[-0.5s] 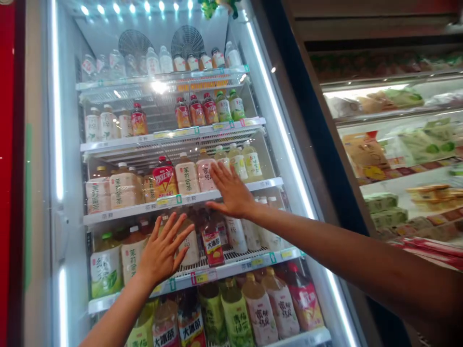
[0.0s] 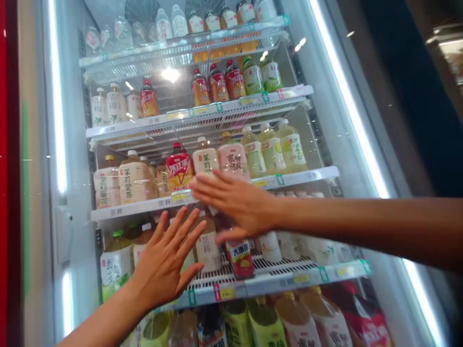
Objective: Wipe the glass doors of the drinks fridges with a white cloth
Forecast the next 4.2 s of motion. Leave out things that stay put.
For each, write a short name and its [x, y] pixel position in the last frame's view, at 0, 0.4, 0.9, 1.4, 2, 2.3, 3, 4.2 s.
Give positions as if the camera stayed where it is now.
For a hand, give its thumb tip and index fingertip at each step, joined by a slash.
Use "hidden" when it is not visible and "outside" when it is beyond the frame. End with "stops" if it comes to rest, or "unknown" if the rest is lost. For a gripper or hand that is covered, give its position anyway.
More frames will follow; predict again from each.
white cloth: [200, 184] [156, 137] [106, 97] [128, 28] [186, 54] outside outside [204, 36]
left hand: [199, 254]/[203, 217] [143, 139]/[137, 99] [73, 65]/[58, 21] [96, 68]/[80, 24] [183, 47]/outside [219, 29]/outside [272, 15]/outside [146, 89]/[131, 54]
right hand: [216, 230]/[195, 183] [169, 123]/[152, 89] [119, 109]/[97, 89] [117, 74]/[111, 45] [199, 71]/[178, 49] [223, 39]/[210, 1] [275, 24]/outside [180, 75]/[195, 36]

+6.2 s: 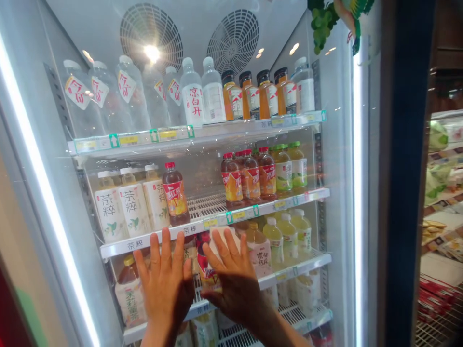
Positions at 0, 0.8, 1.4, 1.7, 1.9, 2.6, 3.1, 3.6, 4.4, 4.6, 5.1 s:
white cloth: [224, 240] [314, 203] [350, 179] [358, 197] [362, 173] [310, 182] [245, 192] [181, 234] [179, 171] [206, 95] [284, 117]
left hand: [185, 257]/[180, 236] [274, 239]/[286, 217] [311, 229]/[318, 205] [307, 226]/[316, 203] [310, 230]/[314, 207] [250, 242]/[253, 216] [186, 255]/[184, 229] [156, 265]/[144, 241] [159, 200]/[151, 164] [175, 181]/[170, 142] [264, 148]/[266, 112]
right hand: [200, 299]/[203, 244] [303, 232]/[304, 203] [337, 226]/[341, 186] [342, 233]/[346, 194] [342, 218]/[350, 184] [289, 231]/[299, 194] [222, 258]/[232, 208] [163, 289]/[162, 234] [176, 215]/[160, 163] [192, 173]/[189, 118] [268, 165]/[277, 110]

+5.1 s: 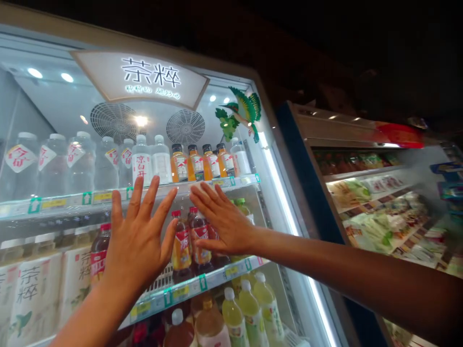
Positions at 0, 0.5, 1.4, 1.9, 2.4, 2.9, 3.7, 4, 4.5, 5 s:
white cloth: [200, 190] [251, 179] [185, 140] [96, 135] [6, 160] outside [134, 183] [160, 189] [225, 179] [248, 177]
left hand: [177, 220]/[175, 189] [232, 203]/[232, 178] [152, 196]/[152, 168] [66, 180]/[70, 147] outside outside [93, 224]/[102, 187] [134, 226]/[140, 192] [203, 218]/[203, 190] [232, 226]/[232, 200]
right hand: [193, 233]/[192, 185] [241, 212]/[246, 170] [175, 188]/[175, 147] [83, 197]/[85, 143] [13, 222]/outside outside [133, 260]/[112, 208] [169, 256]/[146, 205] [230, 228]/[218, 186] [243, 230]/[239, 187]

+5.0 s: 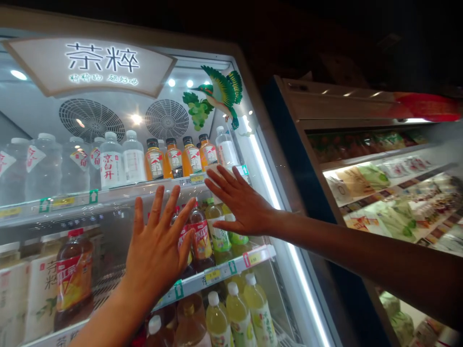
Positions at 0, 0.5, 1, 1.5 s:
white cloth: [215, 173] [230, 209] [233, 264] [224, 265]
left hand: [195, 232]/[195, 201] [195, 272]/[189, 238] [193, 284]/[188, 249] [190, 311]/[187, 273]
right hand: [210, 235]/[204, 185] [204, 266]/[219, 217] [200, 311]/[217, 251] [188, 338]/[207, 269]

